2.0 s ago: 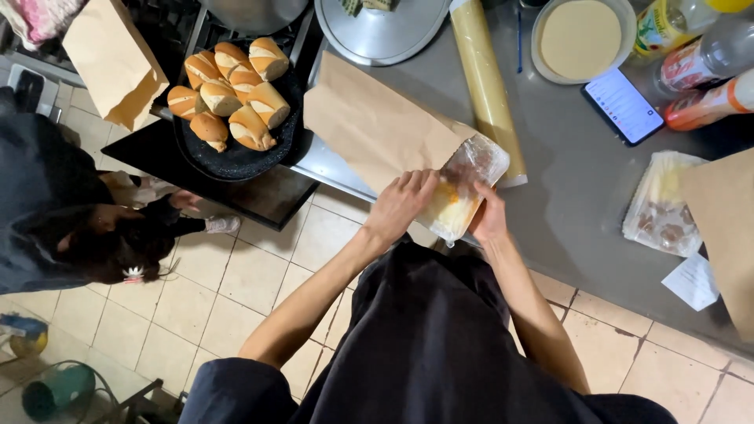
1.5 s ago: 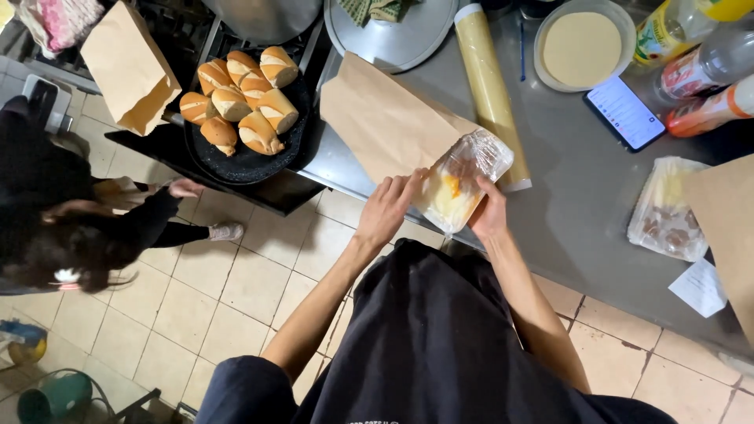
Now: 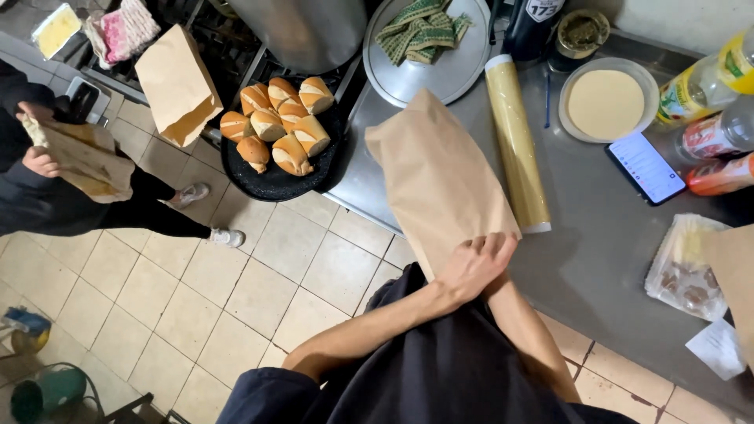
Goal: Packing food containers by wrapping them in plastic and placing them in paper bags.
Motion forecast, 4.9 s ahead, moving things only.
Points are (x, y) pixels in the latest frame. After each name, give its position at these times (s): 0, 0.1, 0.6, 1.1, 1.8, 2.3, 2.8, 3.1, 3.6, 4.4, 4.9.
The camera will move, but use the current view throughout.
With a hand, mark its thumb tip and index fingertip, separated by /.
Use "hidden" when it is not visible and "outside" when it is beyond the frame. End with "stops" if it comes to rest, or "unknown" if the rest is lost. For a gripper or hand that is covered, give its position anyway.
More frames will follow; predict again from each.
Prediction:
brown paper bag: (441, 179) (441, 169) (445, 176) (423, 163) (435, 172) (441, 171) (437, 185) (435, 180) (406, 161) (424, 169) (405, 151)
left hand: (492, 251)/(503, 228) (479, 256)/(494, 231) (434, 276)/(412, 244) (465, 231)/(470, 185) (431, 256)/(410, 231) (436, 254)/(417, 228) (416, 257)/(412, 250) (347, 195)/(347, 192) (326, 230)/(324, 235) (436, 215)/(449, 191) (402, 227)/(413, 209)
right hand: (477, 223)/(463, 211) (483, 214)/(462, 200) (473, 205)/(454, 192) (481, 223)/(468, 208) (477, 237)/(474, 222) (450, 231)/(452, 218) (447, 237)/(452, 223) (461, 242)/(461, 243) (363, 205)/(368, 198) (480, 210)/(490, 215) (414, 205)/(421, 205)

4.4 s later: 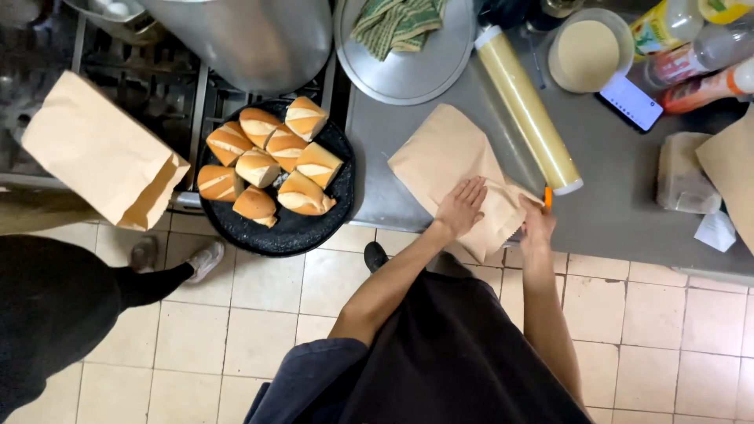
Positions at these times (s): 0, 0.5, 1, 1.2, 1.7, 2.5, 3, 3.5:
brown paper bag: (457, 174) (447, 165) (441, 177) (443, 181) (437, 186) (429, 183) (436, 179) (439, 174)
left hand: (484, 216)/(486, 188) (459, 239)/(461, 218) (449, 242)/(459, 213) (468, 231)/(473, 206) (467, 229)/(463, 209) (437, 220)/(431, 223) (448, 222)/(439, 214) (443, 208)/(438, 198)
right hand: (521, 198)/(528, 198) (471, 216)/(476, 214) (481, 222)/(475, 211) (491, 232)/(480, 222) (482, 246)/(476, 218) (461, 230)/(448, 216) (453, 214)/(452, 205) (459, 194)/(461, 187)

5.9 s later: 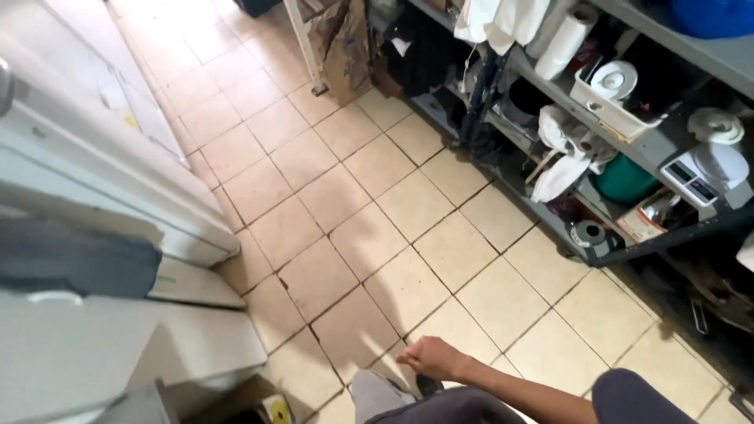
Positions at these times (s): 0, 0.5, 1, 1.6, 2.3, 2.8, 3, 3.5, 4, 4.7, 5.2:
gray tape dispenser: hidden hidden hidden outside outside (413, 173) (372, 274) outside outside outside outside
right hand: (400, 362)/(411, 366) (458, 84)/(457, 76) outside outside outside (379, 170)/(398, 189) (331, 239)/(331, 268) outside outside outside outside

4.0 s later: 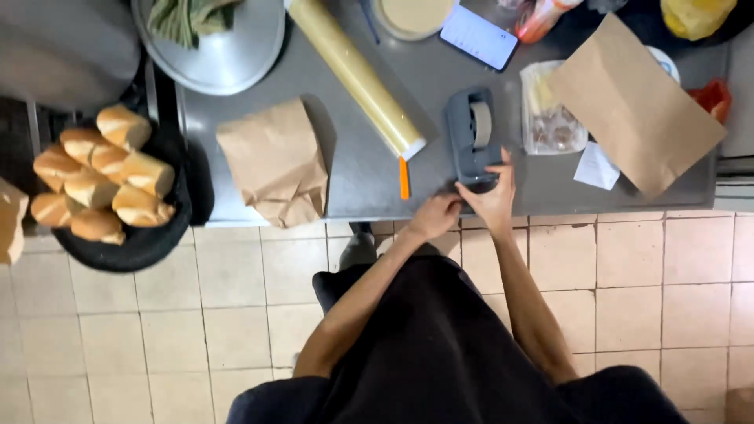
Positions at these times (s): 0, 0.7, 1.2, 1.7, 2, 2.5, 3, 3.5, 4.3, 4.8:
brown paper bag: (276, 160) (276, 160) (276, 160) (276, 160) (276, 160) (250, 137) (247, 126) (253, 126) (253, 125) (260, 125)
gray tape dispenser: (474, 138) (462, 127) stops
strip of clear tape: hidden (478, 198) (485, 207) (446, 217) (359, 213) (300, 185) (241, 144) (244, 133) (246, 144) hidden
left hand: (458, 203)/(460, 198) (476, 193)/(480, 193) (483, 194)/(482, 195) (434, 215)/(437, 213) (363, 219)/(360, 208) (249, 202)/(247, 180) (245, 157)/(222, 132) (243, 156)/(217, 119) (239, 157)/(225, 127) (238, 153)/(232, 126)
right hand: (458, 182)/(489, 166) (486, 226)/(489, 233) (483, 224)/(488, 228) (450, 218)/(440, 210) (357, 206)/(355, 203) (300, 166)/(303, 165) (246, 143)/(247, 139) (241, 129)/(241, 123) (239, 140)/(257, 143) (258, 165)/(270, 165)

